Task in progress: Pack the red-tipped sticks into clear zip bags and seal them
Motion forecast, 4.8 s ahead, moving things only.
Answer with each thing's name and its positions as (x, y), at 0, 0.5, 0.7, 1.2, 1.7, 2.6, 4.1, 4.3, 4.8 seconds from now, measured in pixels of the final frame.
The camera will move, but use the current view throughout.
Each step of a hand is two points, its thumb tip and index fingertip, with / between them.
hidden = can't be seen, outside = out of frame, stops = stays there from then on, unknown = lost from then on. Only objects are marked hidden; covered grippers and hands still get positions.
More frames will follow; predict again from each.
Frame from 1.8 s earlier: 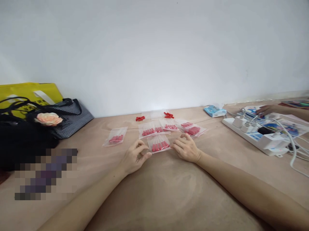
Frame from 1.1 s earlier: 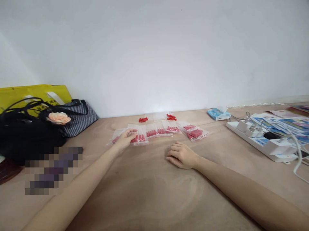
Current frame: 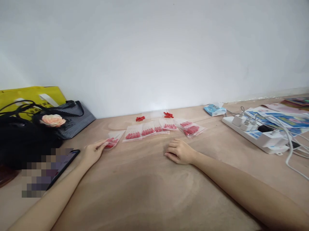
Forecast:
clear zip bag of red-tipped sticks: (113, 141) (146, 158) (163, 148) (161, 145) (161, 144) (161, 144) (159, 141) (160, 142) (159, 144)
left hand: (107, 144)/(111, 142) (142, 168)/(148, 165) (162, 158)/(165, 154) (162, 156)/(164, 150) (160, 154)/(164, 150) (159, 152)/(162, 147) (155, 155)/(155, 157) (154, 155)/(154, 158) (149, 154)/(151, 157)
right hand: (166, 156)/(169, 155) (166, 157)/(168, 154) (168, 165)/(166, 150) (170, 155)/(166, 149) (171, 153)/(164, 150) (169, 152)/(166, 149) (158, 154)/(162, 156) (156, 155)/(160, 158) (182, 147)/(182, 150)

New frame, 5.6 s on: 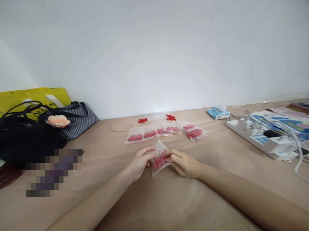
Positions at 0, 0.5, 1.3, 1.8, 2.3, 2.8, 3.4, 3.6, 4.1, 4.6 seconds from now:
clear zip bag of red-tipped sticks: (160, 157) (146, 130) (142, 132) stops
clear zip bag of red-tipped sticks: (188, 126) (187, 127) (186, 129) (163, 145) (160, 147) stops
left hand: (158, 153)/(156, 151) (146, 125)/(144, 123) (148, 148)/(150, 145) (154, 154)/(158, 149) (153, 155)/(157, 153) (152, 154)/(154, 157) (153, 156)/(155, 158) (154, 156)/(156, 158) (158, 154)/(161, 155) (161, 154)/(163, 155)
right hand: (170, 165)/(167, 166) (185, 132)/(185, 130) (184, 126)/(184, 126) (160, 158)/(158, 158) (171, 152)/(170, 153) (170, 155)/(173, 156) (171, 154)/(174, 156) (171, 153)/(174, 156) (169, 153)/(169, 155) (168, 154)/(170, 156)

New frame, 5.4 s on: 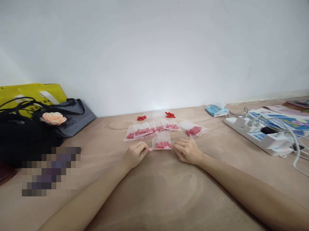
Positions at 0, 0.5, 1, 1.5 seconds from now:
clear zip bag of red-tipped sticks: (162, 141) (157, 151) (158, 124) (157, 125)
left hand: (150, 148)/(147, 151) (159, 153)/(158, 146) (157, 120)/(156, 117) (153, 147)/(155, 147)
right hand: (175, 148)/(175, 151) (170, 155)/(168, 154) (187, 132)/(190, 130) (193, 130)/(193, 130)

